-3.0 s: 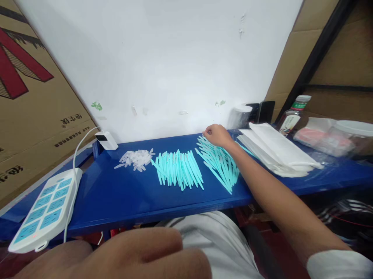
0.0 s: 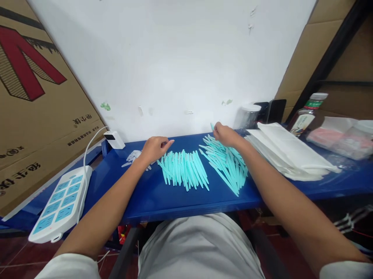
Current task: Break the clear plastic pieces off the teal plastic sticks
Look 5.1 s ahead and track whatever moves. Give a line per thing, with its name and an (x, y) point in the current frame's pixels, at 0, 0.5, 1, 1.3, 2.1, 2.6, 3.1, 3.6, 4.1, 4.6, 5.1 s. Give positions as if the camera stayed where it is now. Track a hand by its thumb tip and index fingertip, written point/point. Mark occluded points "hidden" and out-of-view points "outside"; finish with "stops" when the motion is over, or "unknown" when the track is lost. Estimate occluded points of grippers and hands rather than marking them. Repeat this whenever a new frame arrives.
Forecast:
small bunch of teal plastic sticks: hidden (219, 142) (207, 133) (195, 145) (193, 148) (193, 149) (199, 149) (193, 153) stops
left hand: (174, 142)/(167, 150) (177, 146)/(172, 152) (180, 146)/(178, 146) (187, 148)/(186, 147) (186, 146)/(182, 148) (186, 148)/(183, 148) (152, 145)/(147, 147) (150, 152)/(145, 151) (149, 156)/(143, 153) (156, 165)/(155, 156) (162, 160)/(158, 154)
right hand: (214, 132)/(214, 132) (215, 147)/(220, 145) (202, 136)/(206, 141) (188, 152)/(194, 156) (190, 154)/(196, 156) (190, 156)/(196, 158) (193, 154)/(207, 155) (188, 160)/(198, 163) (189, 156)/(205, 163) (187, 158)/(203, 165) (190, 156)/(199, 162)

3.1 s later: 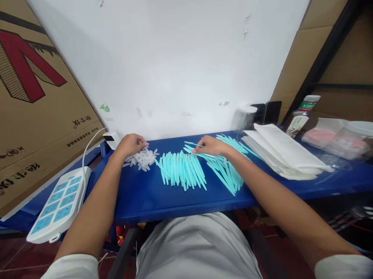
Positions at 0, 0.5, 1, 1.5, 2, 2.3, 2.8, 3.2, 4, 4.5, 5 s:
small bunch of teal plastic sticks: (196, 149) (191, 153) (192, 153) (191, 154) (190, 154) (188, 152) (192, 150) hidden hidden hidden hidden
small bunch of teal plastic sticks: hidden hidden hidden hidden hidden hidden hidden hidden hidden (213, 144) (202, 133)
left hand: (151, 146)/(146, 147) (149, 152)/(144, 151) (148, 156)/(142, 153) (155, 165)/(154, 156) (161, 160)/(156, 154) (170, 148)/(167, 147) (160, 147)/(158, 149) (143, 153)/(142, 152) (167, 148)/(164, 150) (170, 149)/(168, 152) (176, 145)/(176, 141)
right hand: (191, 154)/(205, 155) (186, 160)/(196, 163) (187, 156)/(203, 162) (185, 157)/(200, 164) (188, 156)/(196, 162) (186, 154)/(192, 160) (192, 152)/(200, 157) (189, 158)/(203, 158) (209, 159)/(215, 152) (212, 147)/(215, 148) (199, 134)/(201, 138)

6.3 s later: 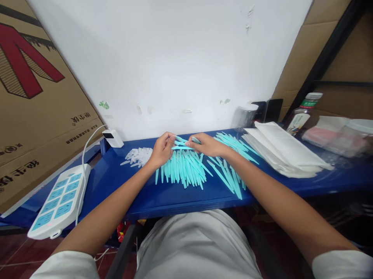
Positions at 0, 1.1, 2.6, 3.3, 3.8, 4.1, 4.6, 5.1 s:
small bunch of teal plastic sticks: (186, 143) (188, 141) (187, 149) (186, 155) (186, 153) (185, 158) stops
right hand: (185, 145)/(194, 150) (186, 140)/(191, 148) (183, 149)/(197, 157) (184, 160)/(197, 165) (183, 158)/(195, 161) (184, 164)/(193, 167) (181, 162)/(191, 163) (182, 163)/(192, 167)

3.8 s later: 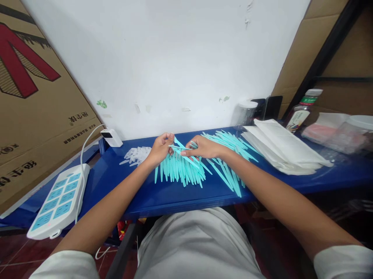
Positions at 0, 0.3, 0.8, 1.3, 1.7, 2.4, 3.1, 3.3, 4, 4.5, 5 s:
small bunch of teal plastic sticks: (185, 152) (184, 156) (183, 156) (183, 156) (184, 154) (192, 152) (192, 152) (193, 151) (182, 148) (189, 149) (192, 146)
left hand: (175, 133)/(174, 142) (177, 136)/(177, 141) (179, 136)/(179, 142) (181, 139)/(176, 141) (181, 138)/(177, 136) (150, 140)/(148, 142) (147, 144)/(144, 146) (145, 143)/(142, 145) (169, 141)/(165, 148) (145, 141)/(140, 146) (146, 142)/(139, 148)
right hand: (182, 156)/(194, 160) (183, 162)/(192, 166) (180, 160)/(190, 162) (181, 162)/(191, 165) (181, 160)/(192, 163) (185, 160)/(197, 157) (184, 160)/(191, 157) (185, 158)/(193, 158) (179, 148)/(186, 156) (187, 151)/(188, 155) (194, 146)/(190, 144)

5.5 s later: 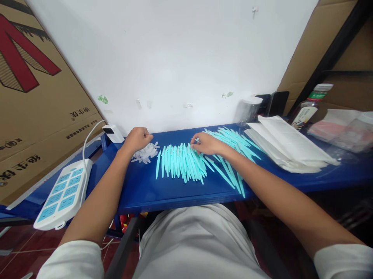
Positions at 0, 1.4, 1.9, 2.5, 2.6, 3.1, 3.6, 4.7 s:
pair of teal plastic sticks: hidden (191, 130) (192, 129) (184, 148) (185, 148) (187, 152) (185, 147) (189, 146)
left hand: (150, 137)/(147, 141) (196, 141)/(195, 148) (183, 133)/(178, 147) (178, 132)/(175, 141) (177, 131)/(178, 138) (184, 137)/(184, 140) (177, 131)/(172, 144) (147, 119)/(139, 132)
right hand: (192, 147)/(192, 146) (184, 127)/(181, 136) (187, 124)/(187, 139) (180, 146)/(191, 159) (181, 147)/(192, 159) (180, 148)/(186, 158) (179, 145)/(185, 155) (184, 147)/(197, 154)

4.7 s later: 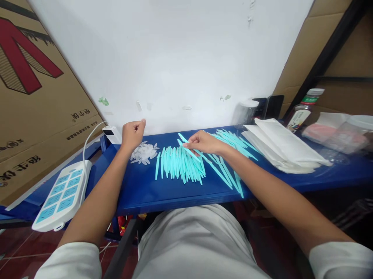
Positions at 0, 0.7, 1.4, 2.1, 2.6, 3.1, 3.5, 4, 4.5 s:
few teal plastic sticks: hidden hidden hidden hidden (214, 143) (204, 130) (191, 143) (196, 143) (194, 147)
left hand: (148, 121)/(140, 133) (151, 143)/(143, 143) (161, 161)/(152, 153) (182, 157)/(171, 159) (193, 165)/(185, 170) (186, 143)/(182, 148) (185, 140)/(182, 141) (182, 136)/(179, 141) (186, 141)/(183, 145)
right hand: (183, 148)/(196, 155) (185, 151)/(195, 153) (206, 155)/(218, 149) (217, 158)/(222, 157) (211, 146)/(216, 147) (203, 130)/(206, 133) (187, 142)/(191, 144) (195, 124)/(192, 126) (188, 139)/(188, 141)

